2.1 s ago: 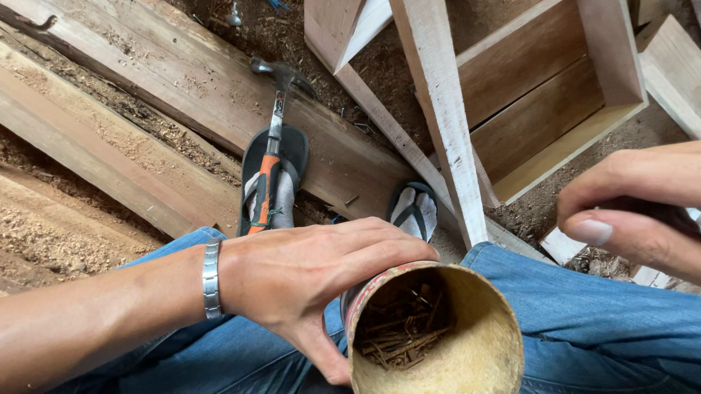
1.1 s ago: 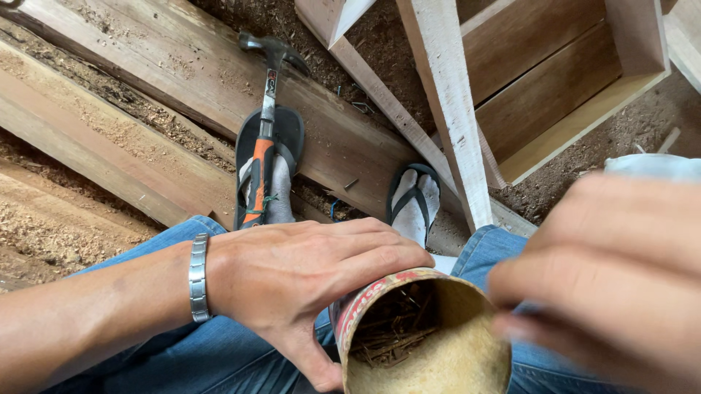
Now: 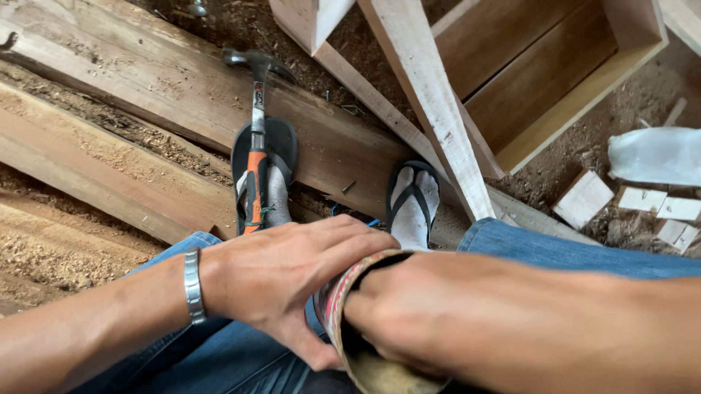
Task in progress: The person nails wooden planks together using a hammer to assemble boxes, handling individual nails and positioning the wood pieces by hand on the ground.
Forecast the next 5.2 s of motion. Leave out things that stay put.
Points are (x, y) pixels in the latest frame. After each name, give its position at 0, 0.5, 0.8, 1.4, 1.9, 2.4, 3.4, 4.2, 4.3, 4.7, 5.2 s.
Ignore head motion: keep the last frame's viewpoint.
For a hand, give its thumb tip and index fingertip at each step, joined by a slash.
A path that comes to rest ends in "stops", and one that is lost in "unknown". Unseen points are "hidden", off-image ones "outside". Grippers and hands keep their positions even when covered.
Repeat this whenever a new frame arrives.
tin can of nails: (372, 323) (389, 305) (383, 294) (391, 298) (389, 301) (385, 290) (185, 89) stops
claw hammer with orange and black handle: (256, 144) (256, 144) (256, 144) (256, 144) (256, 144) (256, 144) (256, 144) (256, 144) (256, 144) (283, 150) (340, 161)
long rusty nail: hidden (392, 248) (393, 166) outside outside outside (455, 32) (14, 14) outside (73, 46) hidden
left hand: (334, 364)/(391, 243) (333, 363)/(385, 234) (327, 366)/(377, 232) (312, 372)/(373, 248) (306, 378)/(370, 257) (303, 364)/(361, 245) (184, 154)/(146, 113) (23, 6)/(42, 4) (13, 6)/(35, 13) (32, 46)/(59, 40) unknown
right hand: (399, 345)/(402, 334) (415, 220)/(396, 216) (429, 112)/(410, 113) outside outside outside outside (231, 138)/(279, 136) (232, 164)/(273, 159) (261, 136)/(263, 144) (286, 161)/(317, 178)

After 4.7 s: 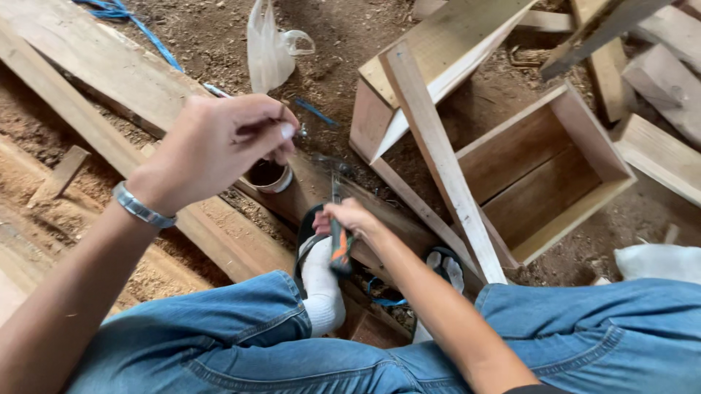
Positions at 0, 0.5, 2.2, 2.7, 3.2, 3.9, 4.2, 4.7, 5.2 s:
claw hammer with orange and black handle: (337, 219) (401, 207) hidden outside outside (558, 209) (645, 151) (586, 215) (537, 226)
long narrow wooden strip: (447, 170) (447, 170) (591, 114) (476, 180) (487, 153) outside outside (497, 75) (474, 94)
left hand: (286, 130)/(291, 129) (274, 66)/(263, 46) unknown
right hand: (323, 206)/(324, 213) (369, 202)/(386, 216) (615, 268)/(630, 227) (539, 291)/(549, 253) (544, 287)/(553, 265) (533, 157)/(502, 175) (643, 66)/(623, 79) (557, 167)/(548, 181) (482, 214)/(508, 198)

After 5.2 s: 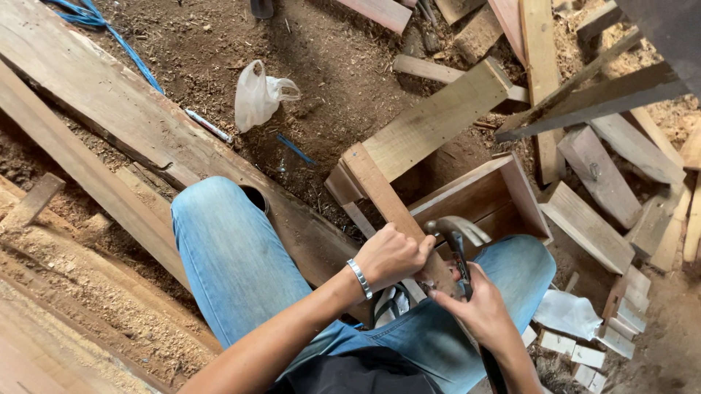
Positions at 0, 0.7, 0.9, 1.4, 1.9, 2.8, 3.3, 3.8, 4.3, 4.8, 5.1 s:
long narrow wooden strip: (429, 263) (416, 249) (419, 249) (424, 246) (424, 242) (413, 233) stops
left hand: (428, 273)/(423, 238) (430, 271)/(421, 243) (430, 280)/(421, 243) (434, 291)/(419, 246) (350, 159)/(360, 158) (343, 142)/(346, 133) (346, 146)/(346, 145) (346, 147)/(345, 145) (345, 145)/(343, 143) (346, 145)/(344, 144) (346, 136)/(347, 132)
right hand: (431, 293)/(455, 274) (434, 291)/(450, 270) (434, 291)/(450, 270) (433, 292)/(452, 265) (463, 277)/(467, 280) (454, 285)/(447, 286) (454, 285)/(449, 285) (453, 288)/(450, 286) (447, 290)/(449, 285) (451, 291)/(451, 286) (454, 290)/(450, 289)

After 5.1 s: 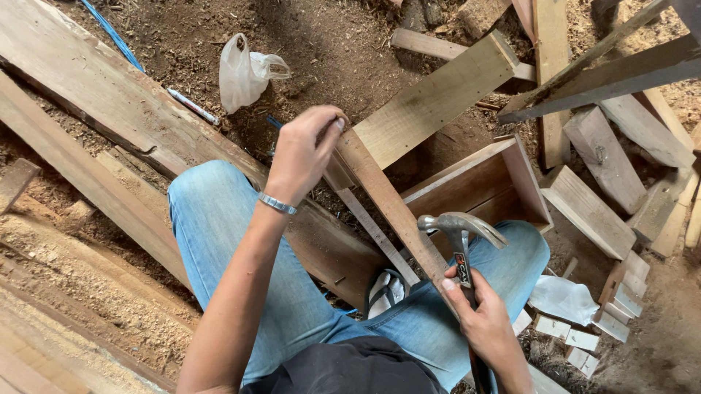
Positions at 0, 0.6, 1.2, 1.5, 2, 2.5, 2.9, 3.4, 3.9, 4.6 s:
claw hammer with orange and black handle: (470, 301) (459, 301) (458, 300) (459, 299) (461, 298) (461, 298) (462, 298) (463, 297) (465, 295) (445, 284)
long rusty nail: (343, 124) (355, 136) (358, 135) (362, 148) (369, 153) (370, 157) (369, 158) (372, 160) (370, 159) (336, 121)
left hand: (340, 119)/(341, 114) (353, 129)/(353, 119) (358, 136)/(360, 122) (362, 148)/(364, 138) (366, 158)/(369, 147) (368, 164)/(372, 153) (367, 168)/(373, 155) (367, 169)/(370, 156) (363, 170)/(377, 150) (338, 128)/(342, 123)
right hand: (449, 282)/(445, 280) (452, 283)/(442, 285) (449, 285)/(449, 287) (451, 283)/(450, 287) (451, 282)/(452, 283) (451, 282)/(454, 279) (453, 281)/(453, 281) (453, 282)/(454, 281) (456, 279)/(450, 282) (434, 262)/(427, 257)

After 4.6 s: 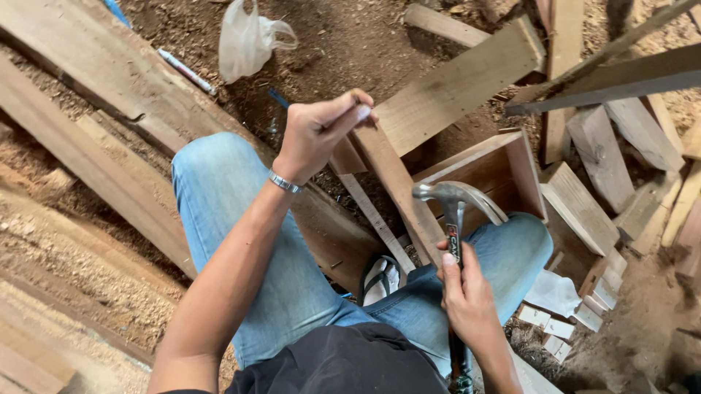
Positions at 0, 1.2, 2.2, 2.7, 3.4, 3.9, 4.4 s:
claw hammer with orange and black handle: (456, 279) (455, 277) (450, 278) (509, 228) (515, 195) (482, 249) (485, 279)
long rusty nail: (360, 104) (361, 113) (381, 122) (380, 122) (385, 124) (392, 125) (391, 126)
long narrow wooden strip: (416, 213) (412, 213) (417, 221) (417, 248) stops
left hand: (362, 112)/(366, 106) (362, 117)/(364, 102) (378, 130)/(385, 115) (377, 133)/(389, 114) (382, 135)/(391, 119) stops
right hand: (447, 257)/(438, 250) (444, 255)/(445, 250) (439, 261)/(440, 252) (491, 217)/(483, 213) (494, 177)/(493, 175) (479, 230)/(469, 225) (480, 265)/(477, 238)

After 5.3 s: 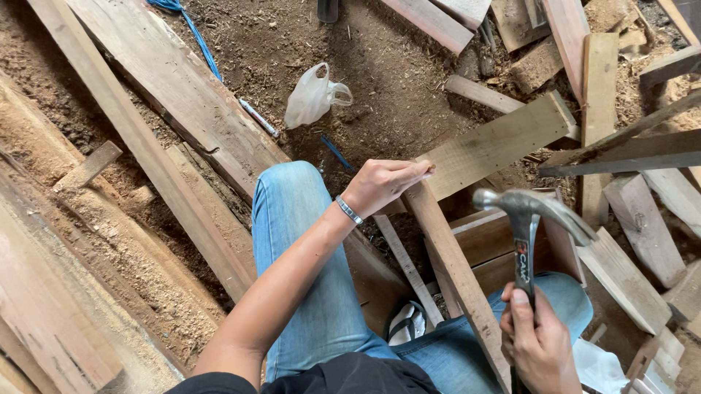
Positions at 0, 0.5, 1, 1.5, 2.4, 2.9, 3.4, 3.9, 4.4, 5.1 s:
claw hammer with orange and black handle: (524, 301) (496, 262) (563, 265) (514, 282) (510, 255) (525, 251) (519, 244) (496, 273) stops
left hand: (423, 178)/(435, 165) (423, 177)/(434, 163) (422, 177)/(432, 162) (419, 178)/(429, 166) (417, 177)/(426, 165) (414, 175)/(425, 163) (415, 175)/(427, 162) (426, 188)/(426, 153) (434, 203)/(420, 148) (428, 194)/(410, 153)
right hand: (514, 293)/(499, 300) (483, 253)/(481, 262) (543, 260)/(527, 268) (501, 279)/(492, 286) (498, 242)/(490, 255) (510, 242)/(500, 257) (502, 244)/(496, 255) (486, 251)/(478, 267) stops

